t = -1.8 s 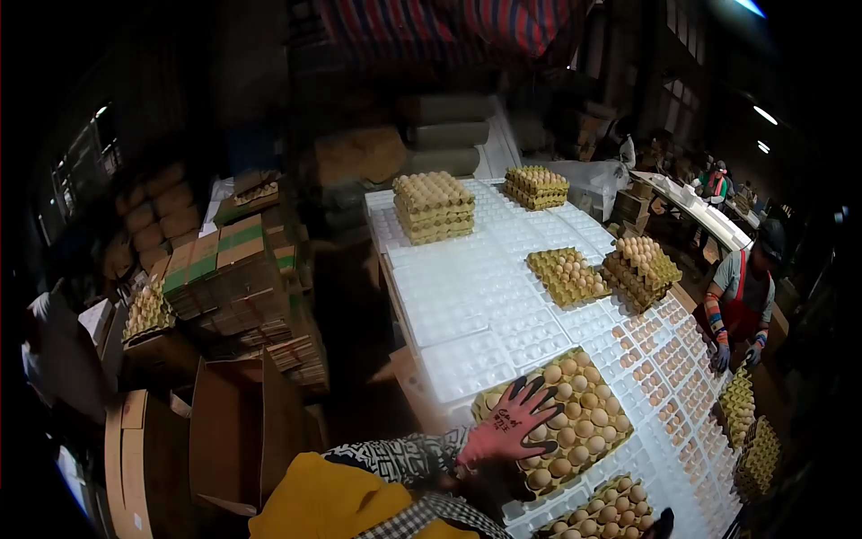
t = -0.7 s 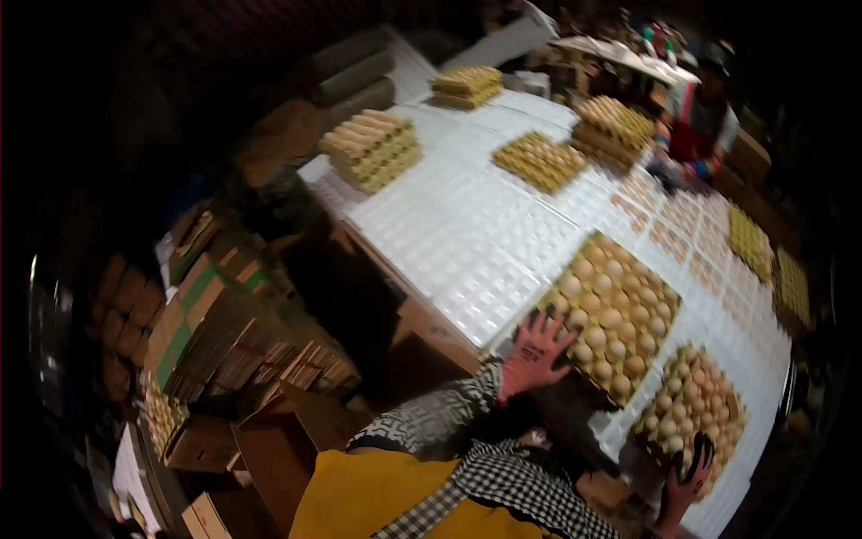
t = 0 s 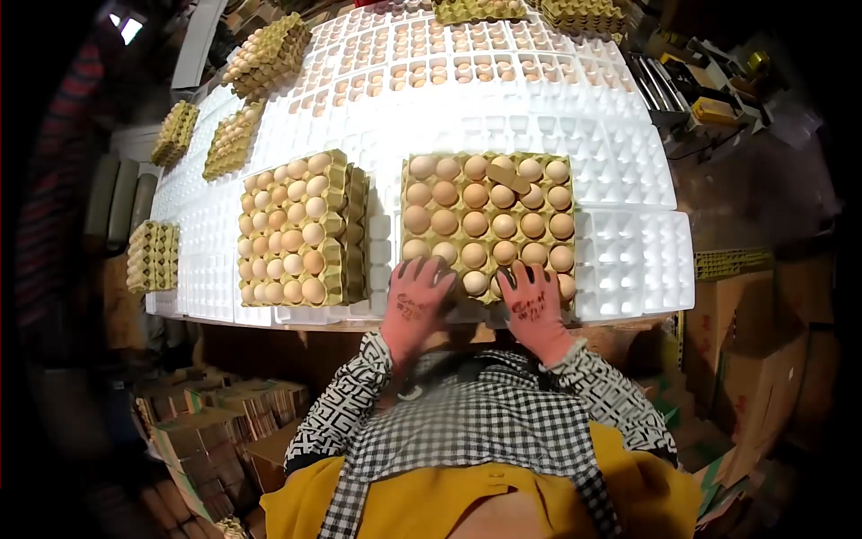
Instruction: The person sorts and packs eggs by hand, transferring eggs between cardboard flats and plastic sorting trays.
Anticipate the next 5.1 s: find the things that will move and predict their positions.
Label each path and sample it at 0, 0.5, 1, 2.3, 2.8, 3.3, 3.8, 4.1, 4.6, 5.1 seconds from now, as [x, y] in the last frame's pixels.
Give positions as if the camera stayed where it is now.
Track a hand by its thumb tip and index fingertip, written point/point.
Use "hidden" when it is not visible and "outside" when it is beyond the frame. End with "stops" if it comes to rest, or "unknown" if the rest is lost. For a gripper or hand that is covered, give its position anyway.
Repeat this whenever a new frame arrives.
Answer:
left hand: [447, 308]/[453, 273] [427, 273]/[431, 244] [480, 294]/[478, 256] [529, 207]/[538, 181] [473, 157]/[473, 133] [503, 186]/[498, 162] [663, 259]/[657, 241] [651, 241]/[657, 222] [568, 245]/[571, 222] [490, 221]/[478, 197]
right hand: [515, 307]/[510, 273] [558, 269]/[549, 240] [659, 293]/[663, 279] [564, 209]/[570, 177] [560, 189]/[559, 159] [535, 173]/[532, 151] [675, 234]/[686, 217] [673, 256]/[673, 231] [651, 252]/[654, 217] [567, 226]/[567, 183]

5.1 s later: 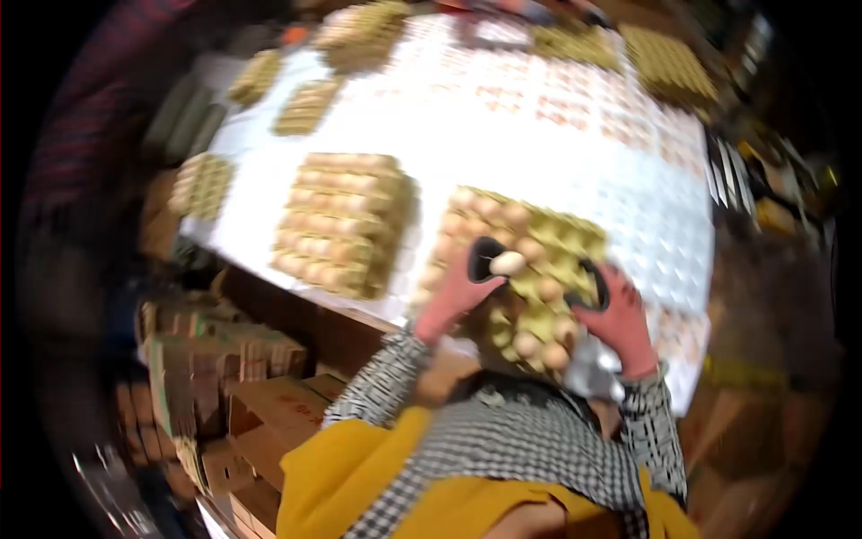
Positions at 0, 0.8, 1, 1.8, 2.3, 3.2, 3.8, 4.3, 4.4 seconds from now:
left hand: [506, 276]/[503, 250] [529, 330]/[534, 301] [619, 398]/[622, 368] [648, 382]/[658, 365] [489, 366]/[484, 334] [433, 293]/[430, 262] [491, 288]/[483, 244] [661, 425]/[677, 402] [663, 418]/[676, 396]
right hand: [575, 307]/[592, 264] [670, 380]/[662, 360] [662, 407]/[673, 392] [685, 355]/[695, 345] [685, 346]/[702, 331] [558, 345]/[572, 314] [528, 316]/[538, 306] [680, 384]/[693, 370] [695, 389]/[707, 379]

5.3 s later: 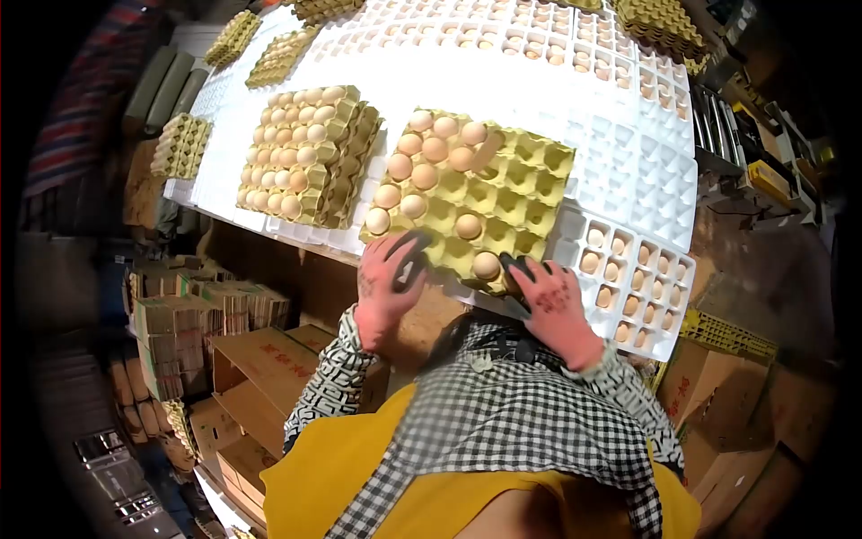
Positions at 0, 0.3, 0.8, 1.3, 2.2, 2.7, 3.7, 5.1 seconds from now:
brown egg: [486, 265] [486, 265] [587, 342] [665, 358] hidden hidden hidden hidden
brown egg: [516, 276] [542, 273] hidden hidden hidden hidden hidden hidden
brown egg: [474, 133] [474, 133] [474, 133] [474, 133] [474, 133] [474, 133] [635, 198] hidden
left hand: [424, 269]/[426, 236] [448, 242]/[463, 218] [455, 170]/[470, 140] [585, 330]/[586, 319] [411, 141]/[410, 118] [418, 103]/[429, 85] [562, 147]/[573, 121] [335, 189]/[342, 190]
right hand: [524, 308]/[519, 268] [514, 277]/[520, 241] [588, 357]/[598, 339] [656, 348]/[668, 340] [508, 171]/[490, 149] [564, 314]/[562, 266] [629, 203]/[644, 195] [419, 197]/[421, 167]

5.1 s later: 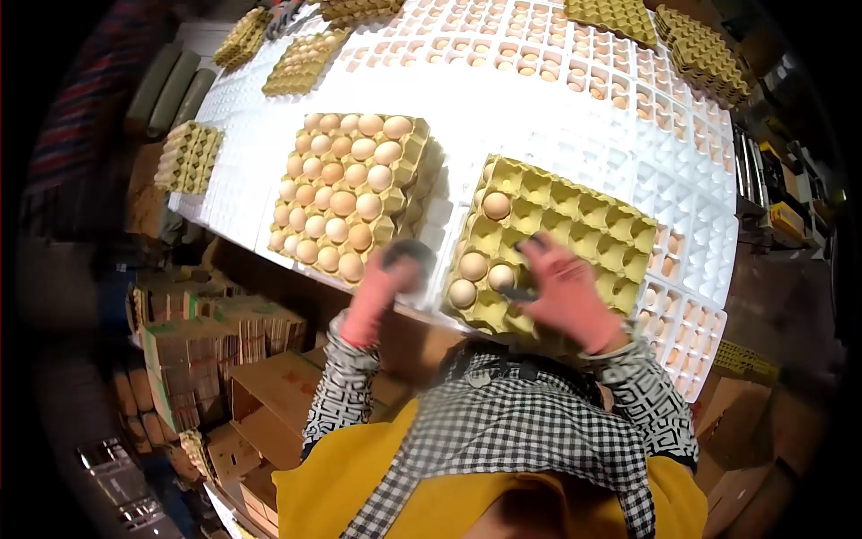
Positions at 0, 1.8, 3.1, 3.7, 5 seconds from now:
yellow-green cardboard egg flat: [550, 253] [562, 234] [354, 197] [219, 204] [274, 175]
left hand: [421, 261]/[420, 255] [470, 132]/[471, 127] [280, 304]/[281, 285] [210, 255]/[208, 246] [310, 181]/[304, 158]
right hand: [527, 284]/[528, 248] [488, 265]/[490, 257] [660, 231]/[647, 219] [489, 335]/[482, 256] [326, 184]/[337, 167]

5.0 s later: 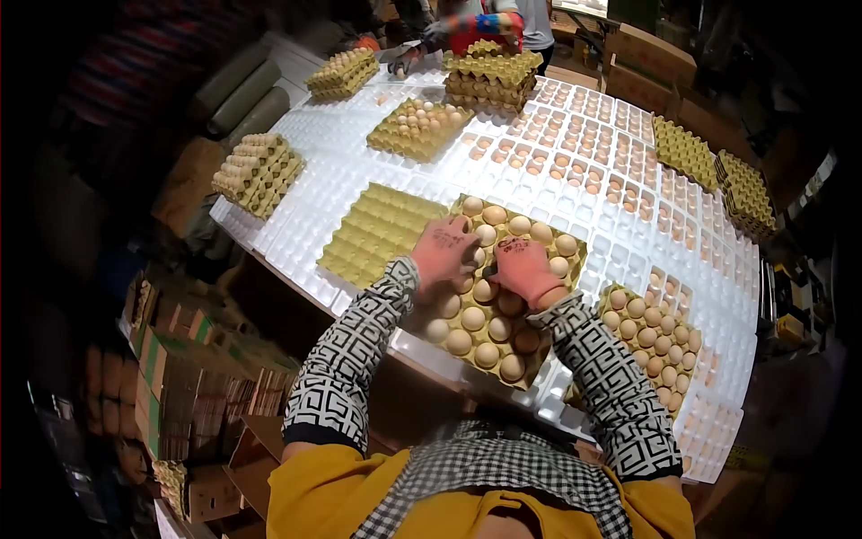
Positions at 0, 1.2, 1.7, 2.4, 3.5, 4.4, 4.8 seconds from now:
left hand: [471, 267]/[472, 241] [453, 214]/[451, 200] [464, 218]/[469, 199] [465, 160]/[458, 151] [371, 256]/[372, 240] [273, 320]/[279, 304] [268, 299]/[275, 284]
right hand: [492, 276]/[504, 263] [499, 299]/[494, 278] [488, 232]/[494, 214] [510, 182]/[519, 164] [529, 168]/[524, 158] [322, 296]/[334, 262] [340, 309]/[359, 290]

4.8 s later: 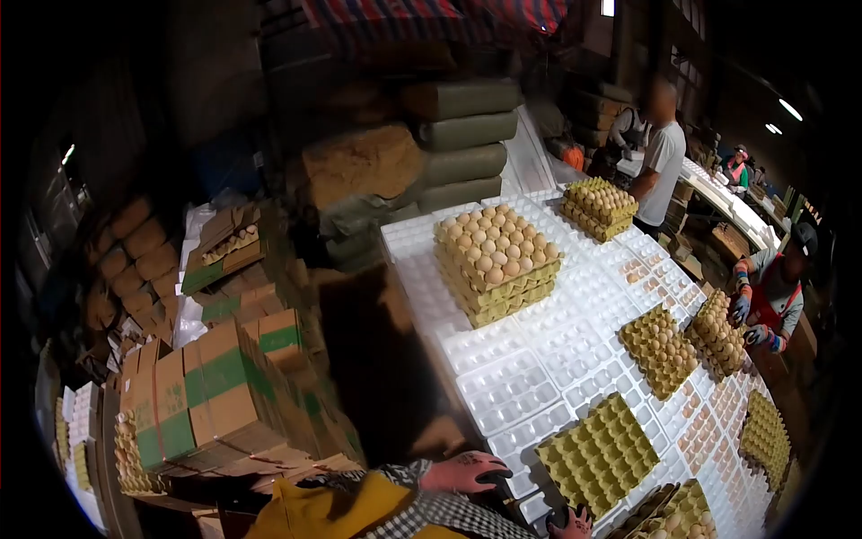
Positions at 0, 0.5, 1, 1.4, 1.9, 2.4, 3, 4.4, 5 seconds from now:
left hand: [492, 488]/[508, 473] [606, 421]/[592, 405] [483, 305]/[474, 291] [403, 302]/[406, 292] [394, 309]/[405, 306] [396, 309]/[403, 306] [396, 323]/[404, 320] [501, 419]/[524, 415] [642, 526]/[657, 502]
right hand: [547, 523]/[568, 508] [582, 491]/[593, 480] [552, 436]/[562, 425] [487, 338]/[501, 338] [491, 318]/[506, 318] [486, 328]/[503, 332] [459, 328]/[473, 320] [543, 481]/[567, 462] unknown

